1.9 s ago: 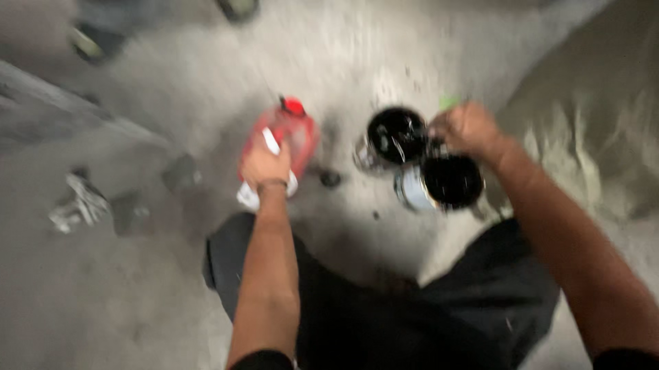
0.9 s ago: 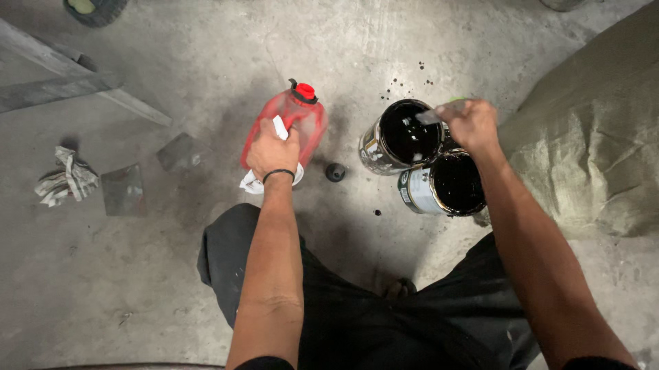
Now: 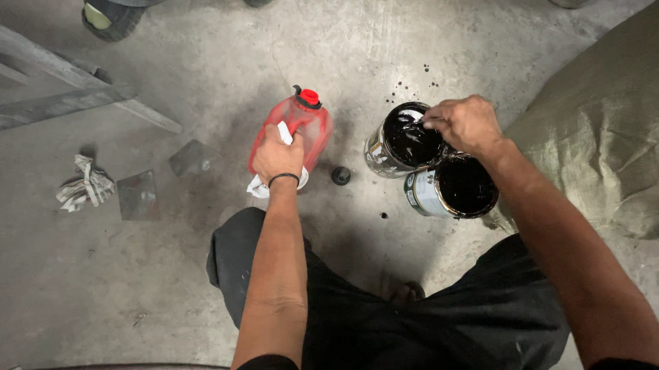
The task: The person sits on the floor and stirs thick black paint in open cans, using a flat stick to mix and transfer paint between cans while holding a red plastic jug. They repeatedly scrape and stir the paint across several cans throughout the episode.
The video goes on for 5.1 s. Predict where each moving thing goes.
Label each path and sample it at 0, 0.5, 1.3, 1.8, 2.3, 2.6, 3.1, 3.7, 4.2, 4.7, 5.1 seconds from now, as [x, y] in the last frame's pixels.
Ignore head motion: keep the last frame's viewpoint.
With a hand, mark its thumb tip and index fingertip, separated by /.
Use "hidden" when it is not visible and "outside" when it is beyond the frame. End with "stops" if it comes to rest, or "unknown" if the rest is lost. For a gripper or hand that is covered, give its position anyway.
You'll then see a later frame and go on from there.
flat paint stirring stick: [419, 122] [443, 143] [445, 115] [444, 160] [479, 185] [501, 193] [479, 152] [475, 182] [518, 205] [537, 203] [494, 181]
right hand: [425, 127]/[427, 122] [456, 136]/[455, 131] [456, 119]/[455, 110] [476, 182]/[455, 167] [540, 222]/[504, 199] [582, 238]/[538, 210] [513, 161]/[511, 174] [527, 211]/[518, 211] [579, 240]/[573, 245] [577, 232]/[579, 219] [521, 183]/[519, 184]

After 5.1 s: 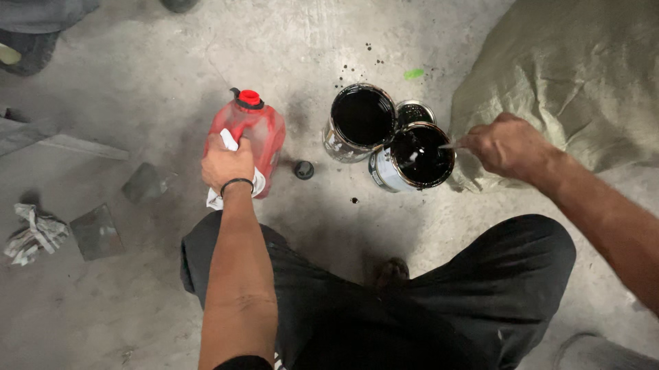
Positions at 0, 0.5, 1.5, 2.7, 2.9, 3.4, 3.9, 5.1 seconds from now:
flat paint stirring stick: [445, 147] [454, 166] [456, 184] [458, 188] [465, 184] [414, 122] [417, 143] [384, 130]
left hand: [242, 139]/[224, 143] [241, 139]/[221, 143] [236, 143]/[218, 148] [238, 143]/[218, 147] [240, 144]/[225, 146] [253, 140]/[235, 143] stops
right hand: [469, 144]/[468, 145] [472, 158]/[472, 166] [489, 201]/[482, 202] [512, 216]/[501, 221] [521, 205]/[511, 216] [446, 126]/[445, 116] [466, 170]/[438, 155] [400, 121]/[407, 123]

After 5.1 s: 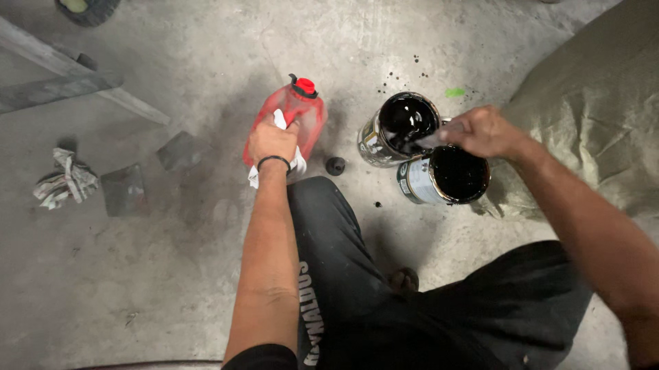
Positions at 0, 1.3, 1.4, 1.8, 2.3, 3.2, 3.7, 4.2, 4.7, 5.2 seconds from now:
flat paint stirring stick: [426, 141] [415, 114] [414, 114] [417, 136] [430, 113] [412, 110] [416, 139] [424, 115] [411, 116] [414, 125]
right hand: [444, 135]/[450, 139] [422, 119]/[422, 114] [423, 119]/[424, 113] [419, 126]/[421, 124] [439, 107]/[441, 108] [416, 115]/[417, 113] [423, 136]/[422, 133] [427, 118]/[434, 116] [420, 117]/[420, 113] [421, 115]/[419, 119]

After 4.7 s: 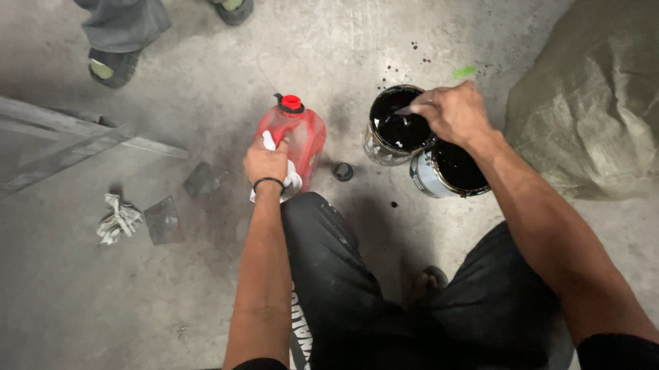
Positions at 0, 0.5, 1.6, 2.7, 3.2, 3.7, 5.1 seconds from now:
flat paint stirring stick: [406, 110] [411, 118] [408, 118] [416, 99] [423, 122] [423, 121] [522, 25]
right hand: [415, 109]/[416, 105] [415, 107]/[416, 111] [412, 106]/[424, 112] [417, 88]/[425, 91] [426, 119]/[426, 114] [428, 113]/[426, 115] [564, 18]/[565, 17]

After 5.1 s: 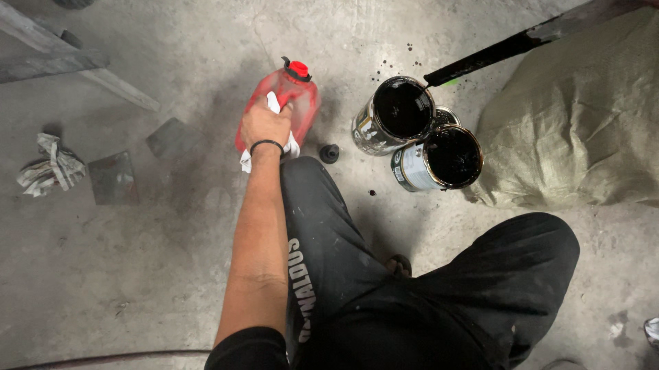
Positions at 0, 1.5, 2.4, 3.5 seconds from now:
flat paint stirring stick: [530, 39] [410, 99] [421, 112] [430, 74]
left hand: [290, 106]/[268, 103] [286, 108]/[266, 105] [287, 109]/[264, 103] [283, 118]/[258, 119]
right hand: [567, 39]/[563, 40] [415, 99]/[419, 92] [428, 106]/[425, 106] [440, 44]/[453, 30]

